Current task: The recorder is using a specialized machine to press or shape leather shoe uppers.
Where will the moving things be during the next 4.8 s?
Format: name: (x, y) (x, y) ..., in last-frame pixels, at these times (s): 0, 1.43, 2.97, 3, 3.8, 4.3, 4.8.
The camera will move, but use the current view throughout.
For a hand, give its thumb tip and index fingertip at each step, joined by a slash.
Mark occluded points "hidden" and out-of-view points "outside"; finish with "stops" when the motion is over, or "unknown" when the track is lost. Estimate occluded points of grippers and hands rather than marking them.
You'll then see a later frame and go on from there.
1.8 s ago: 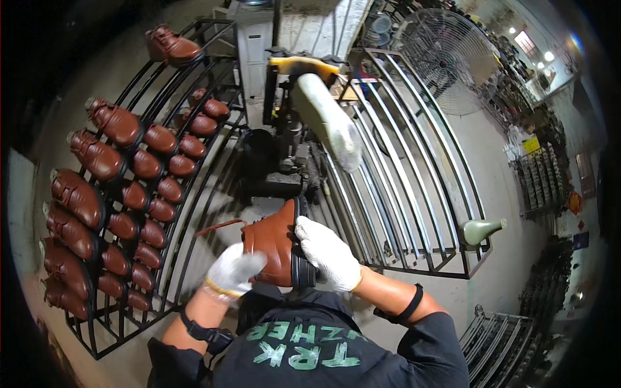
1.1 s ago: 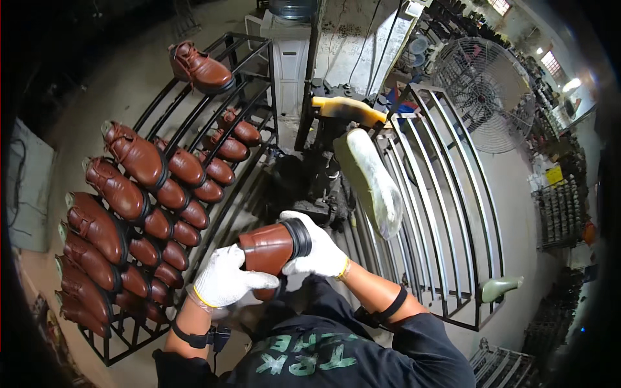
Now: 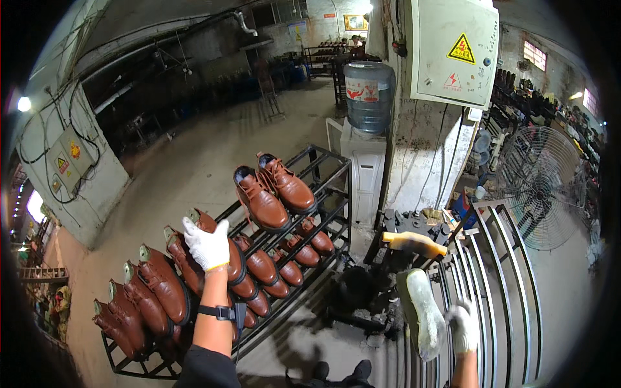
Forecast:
brown leather ankle boot: (221, 244) (405, 351) (389, 315) (386, 316) (384, 312) (406, 311) (368, 372)
green plastic shoe last: (193, 215) (430, 314) hidden hidden hidden hidden (398, 314)
left hand: (222, 224)/(184, 220) (396, 341)/(402, 340) (380, 309)/(384, 299) (375, 311)/(378, 300) (378, 333)/(382, 329) (406, 332)/(407, 298) outside
right hand: (457, 307)/(456, 300) (462, 363)/(462, 356) (398, 310)/(402, 293) (394, 311)/(399, 293) (393, 331)/(405, 312) (404, 327)/(415, 312) (360, 386)/(363, 364)

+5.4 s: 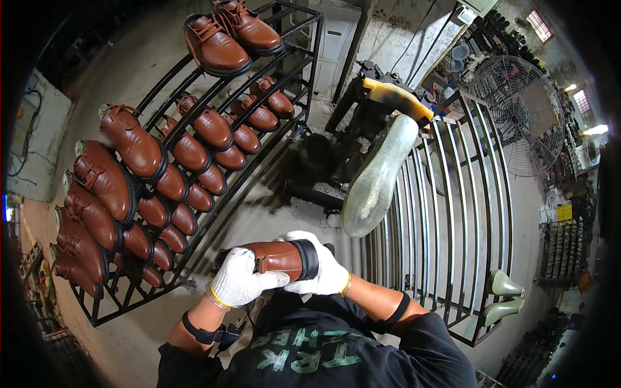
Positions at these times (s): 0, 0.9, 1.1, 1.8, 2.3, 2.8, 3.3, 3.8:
brown leather ankle boot: (275, 260) (176, 110) (190, 76) stops
brown leather ankle boot: (133, 142) (133, 142) (133, 142) (162, 164) (296, 152) (372, 215) (402, 183) (402, 175)
green plastic shoe last: (379, 177) (379, 177) (379, 177) (451, 180) (492, 249) (511, 264) stops
left hand: (279, 278)/(278, 254) (161, 65)/(147, 72) (179, 52)/(165, 43) (156, 187)/(153, 179) (251, 141)/(259, 134) (360, 198)/(367, 202) (335, 208)/(334, 203) (377, 159)/(380, 154)
right hand: (289, 288)/(291, 235) (320, 228)/(315, 228) (352, 235)/(352, 228) (449, 151)/(448, 136) (483, 264)/(482, 246) (474, 259)/(469, 254) (413, 166)/(438, 144) (391, 158)/(430, 125)

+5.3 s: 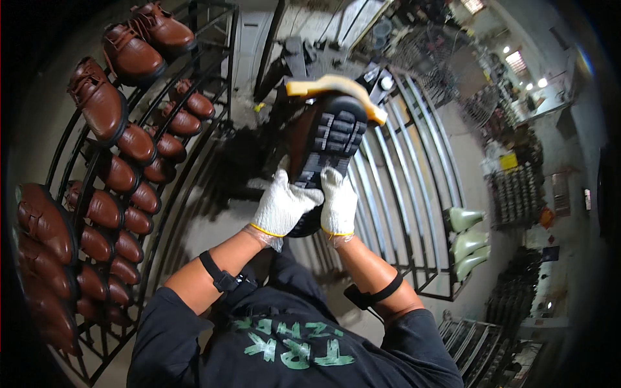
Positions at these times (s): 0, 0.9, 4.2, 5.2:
brown leather ankle boot: (320, 155) (331, 267) (65, 146) (65, 146)
brown leather ankle boot: (46, 223) (46, 223) (115, 191) (349, 160)
green plastic shoe last: hidden (320, 165) (361, 187) (460, 205)
left hand: (306, 186)/(309, 178) (319, 265)/(320, 246) (140, 170)/(149, 162) (297, 206)/(297, 202)
right hand: (322, 176)/(323, 171) (356, 269)/(365, 237) (371, 195)/(353, 181) (349, 154)/(368, 129)

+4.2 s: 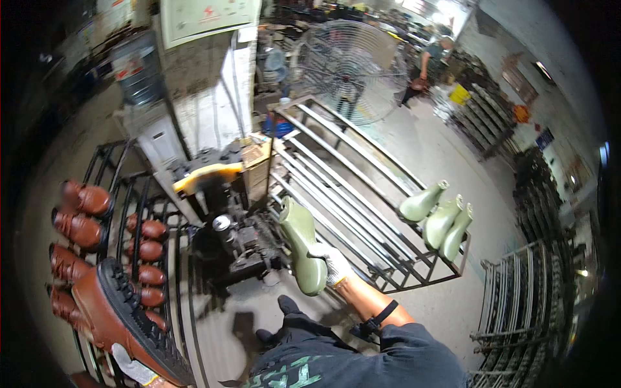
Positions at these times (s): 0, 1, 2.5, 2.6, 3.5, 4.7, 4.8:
brown leather ankle boot: (131, 320) (272, 241) (250, 251) (248, 249) (254, 245) (216, 360) (212, 359)
green plastic shoe last: (303, 244) (422, 198) stops
left hand: (142, 297)/(146, 288) (266, 281)/(266, 276) (231, 267)/(227, 252) (232, 268)/(230, 254) (246, 272)/(244, 257) (211, 381)/(197, 375) (208, 379)/(201, 377)
right hand: (315, 247)/(299, 240) (270, 229)/(283, 193) (249, 254)/(247, 233) (250, 256)/(249, 234) (267, 264)/(265, 249) (218, 352)/(205, 332) (211, 352)/(201, 332)

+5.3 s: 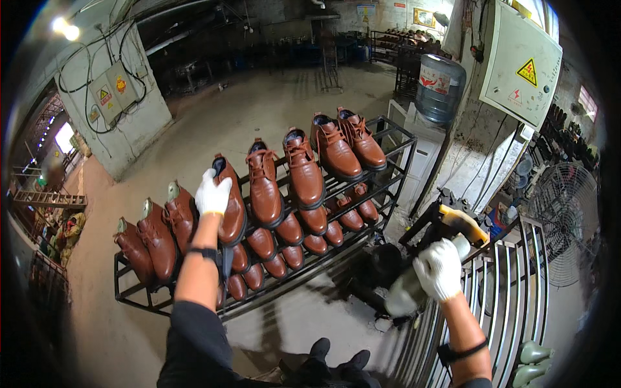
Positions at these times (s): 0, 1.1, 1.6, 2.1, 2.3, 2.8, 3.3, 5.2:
brown leather ankle boot: (182, 218) (182, 218) (190, 225) (355, 284) (442, 300) (461, 287) (446, 290) (451, 294)
green plastic shoe last: (419, 281) (536, 331) (541, 329) stops
left hand: (227, 181)/(210, 171) (341, 276)/(335, 262) (191, 212)/(160, 210) (342, 285)/(347, 276) (385, 327)/(391, 309) (384, 304)/(386, 293) (441, 273)/(441, 255) (445, 313)/(436, 296)
right hand: (419, 263)/(424, 263) (544, 319)/(541, 329) (460, 291)/(465, 277) (364, 286)/(406, 261) (452, 288)/(474, 274) (463, 269)/(490, 247) (455, 277)/(455, 265) (462, 252)/(473, 248)

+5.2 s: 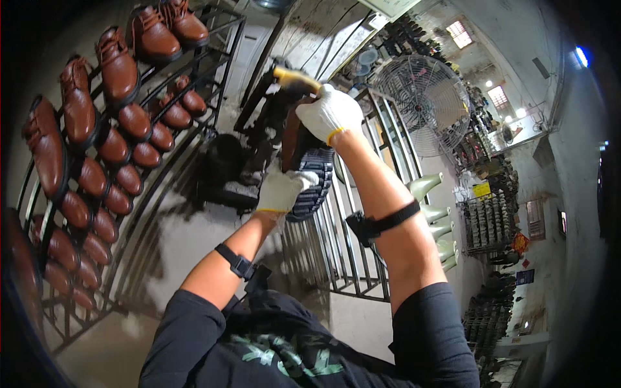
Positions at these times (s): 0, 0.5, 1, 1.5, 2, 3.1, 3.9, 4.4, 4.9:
brown leather ankle boot: (307, 160) (300, 250) (70, 264) (27, 183) stops
brown leather ankle boot: hidden hidden hidden hidden hidden (24, 245) (313, 168) (308, 136) (283, 159)
green plastic shoe last: hidden (298, 154) (298, 154) (317, 157) (383, 153) hidden (417, 166) stops
left hand: (306, 183)/(288, 170) (269, 251)/(268, 245) (54, 253)/(49, 259) (109, 168)/(104, 169) (360, 190)/(353, 160) unknown
right hand: (307, 109)/(319, 107) (329, 269)/(335, 218) (273, 167)/(281, 138) (308, 134)/(331, 105) (380, 147)/(387, 143) (196, 180)/(197, 149) (326, 142)/(345, 131) (304, 117)/(332, 96) (298, 138)/(297, 132)

